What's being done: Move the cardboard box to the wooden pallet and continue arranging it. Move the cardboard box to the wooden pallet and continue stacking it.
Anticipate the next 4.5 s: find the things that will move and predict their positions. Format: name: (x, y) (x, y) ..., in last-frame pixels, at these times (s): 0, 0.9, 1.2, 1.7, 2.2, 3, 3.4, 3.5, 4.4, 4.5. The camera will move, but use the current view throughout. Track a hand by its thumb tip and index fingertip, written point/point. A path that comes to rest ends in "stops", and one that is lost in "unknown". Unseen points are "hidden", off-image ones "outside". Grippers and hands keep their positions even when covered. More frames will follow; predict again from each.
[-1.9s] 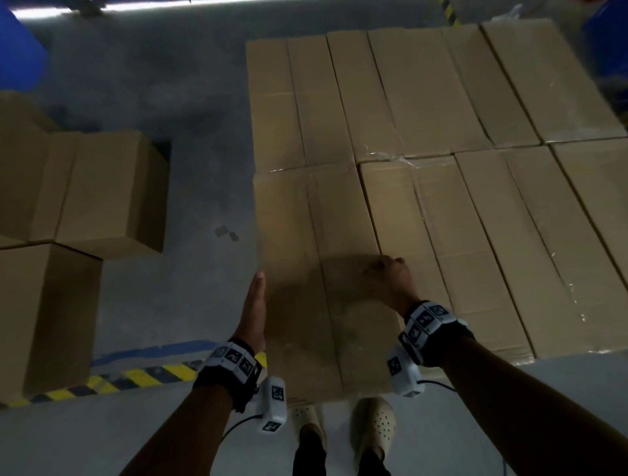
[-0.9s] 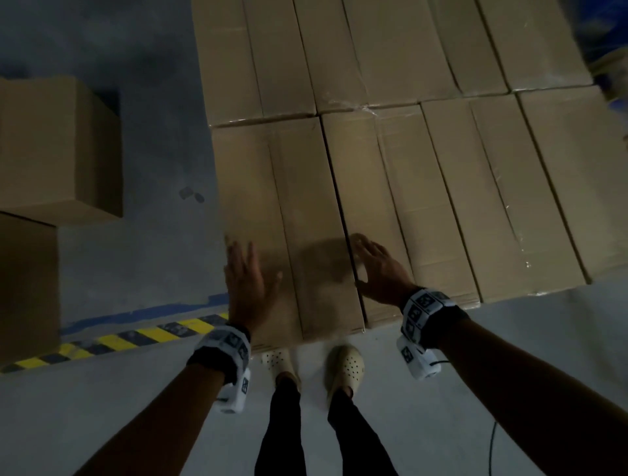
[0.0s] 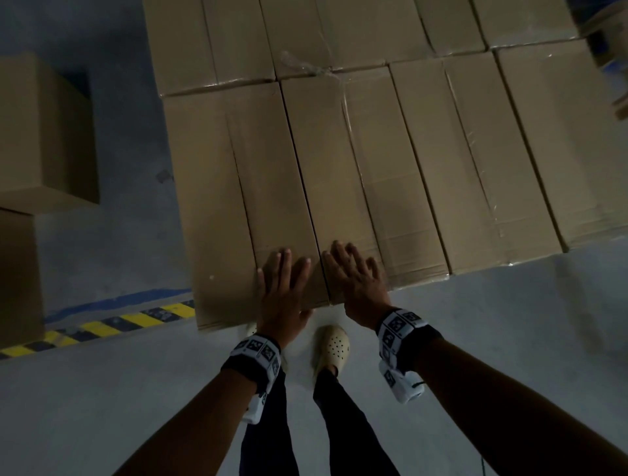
left hand: (312, 313)/(304, 261) (249, 287)/(194, 227) unknown
right hand: (349, 299)/(328, 250) (322, 284)/(353, 201) outside/(213, 241) unknown

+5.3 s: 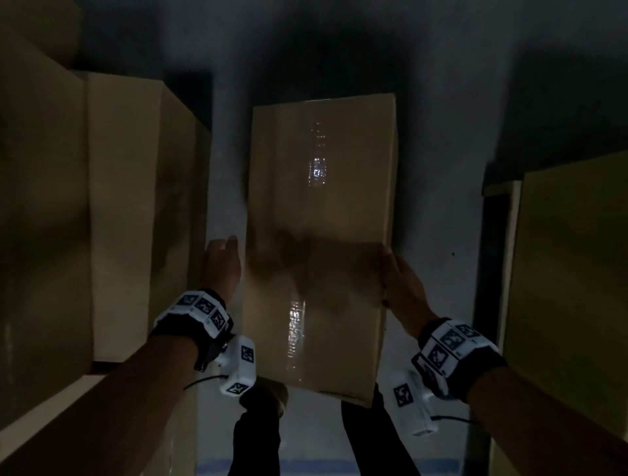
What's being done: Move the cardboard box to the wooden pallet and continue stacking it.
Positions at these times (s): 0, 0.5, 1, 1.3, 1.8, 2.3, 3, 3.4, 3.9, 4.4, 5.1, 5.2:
long taped cardboard box: (319, 245) (348, 251) (570, 224) hidden hidden hidden hidden hidden hidden hidden hidden hidden
left hand: (236, 237)/(234, 246) (298, 213)/(279, 214) unknown
right hand: (385, 246)/(374, 254) (420, 234)/(417, 249) unknown

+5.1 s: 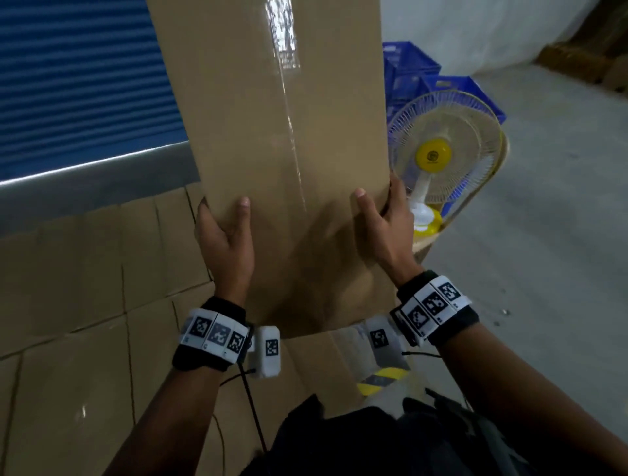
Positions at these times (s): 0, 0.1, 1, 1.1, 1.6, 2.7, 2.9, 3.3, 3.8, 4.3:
long taped cardboard box: (289, 157) (278, 151) (249, 195) (253, 200) (245, 201) (222, 185) (220, 188) (218, 189) (217, 190) (222, 195)
left hand: (242, 198)/(222, 190) (236, 196)/(221, 191) (243, 217)/(222, 205) (244, 219)/(223, 207) (224, 202)/(192, 187) (197, 205)/(196, 213) (194, 209)/(193, 216) (191, 213)/(191, 219) (191, 216)/(191, 223) (191, 192)/(167, 192)
right hand: (363, 187)/(382, 171) (352, 181)/(370, 165) (317, 182)/(323, 156) (314, 186)/(319, 162) (278, 171)/(286, 162) (252, 185)/(263, 182) (249, 190)/(261, 184) (248, 191)/(258, 183) (247, 188)/(256, 182) (249, 180)/(259, 164)

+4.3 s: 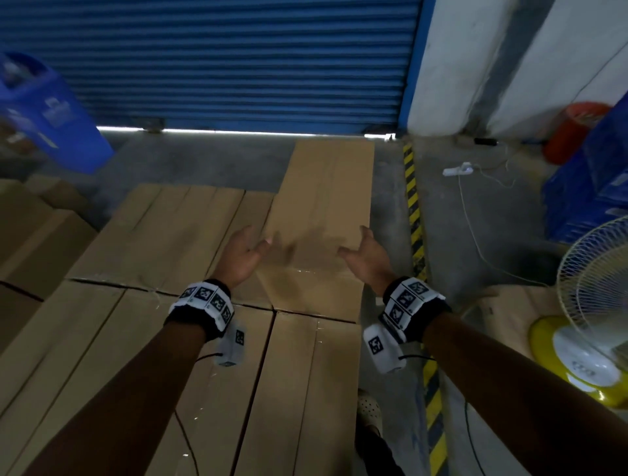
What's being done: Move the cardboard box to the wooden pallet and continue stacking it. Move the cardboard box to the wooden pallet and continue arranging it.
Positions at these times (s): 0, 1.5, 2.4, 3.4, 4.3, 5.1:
long taped cardboard box: (20, 216) (20, 216) (20, 216) (20, 216) (20, 216) (20, 236)
left hand: (270, 237)/(253, 225) outside outside outside outside outside
right hand: (340, 246)/(365, 226) outside outside outside outside outside

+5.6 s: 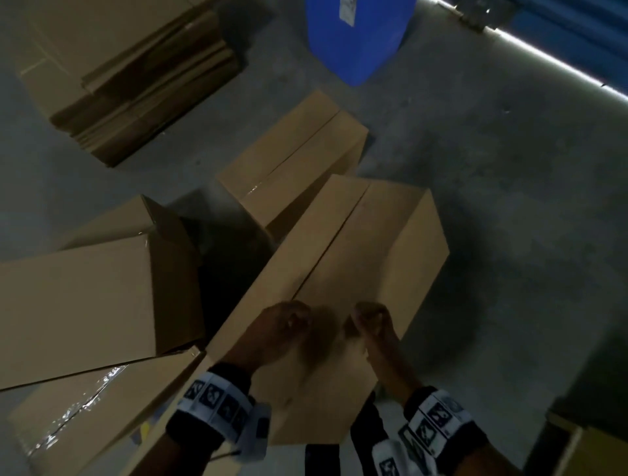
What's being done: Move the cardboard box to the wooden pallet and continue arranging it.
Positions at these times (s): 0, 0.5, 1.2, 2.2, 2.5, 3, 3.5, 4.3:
long taped cardboard box: (329, 304) (349, 315) (544, 238) hidden hidden hidden hidden hidden
left hand: (306, 318)/(312, 316) (310, 281)/(291, 280) (531, 299)/(484, 201) unknown
right hand: (353, 314)/(363, 305) (391, 329)/(400, 324) outside unknown

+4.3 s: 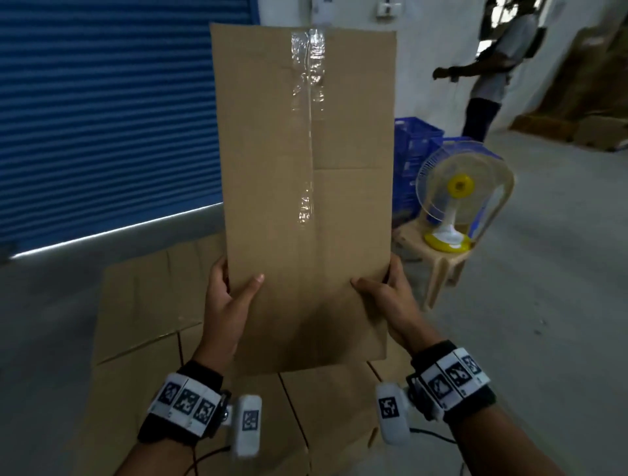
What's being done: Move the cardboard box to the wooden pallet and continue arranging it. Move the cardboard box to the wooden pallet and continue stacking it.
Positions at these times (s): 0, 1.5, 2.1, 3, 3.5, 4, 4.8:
long taped cardboard box: (307, 201) (258, 233) stops
left hand: (259, 276)/(234, 252) (245, 233)/(223, 228) (258, 261)/(242, 236) (258, 255)/(240, 232) (257, 258)/(240, 235) (256, 221)/(239, 201) (264, 336)/(232, 298)
right hand: (357, 280)/(378, 251) (277, 229)/(276, 222) (296, 250)/(284, 221) (295, 243)/(287, 220) (294, 246)/(286, 221) (280, 216)/(285, 192) (326, 309)/(333, 256)

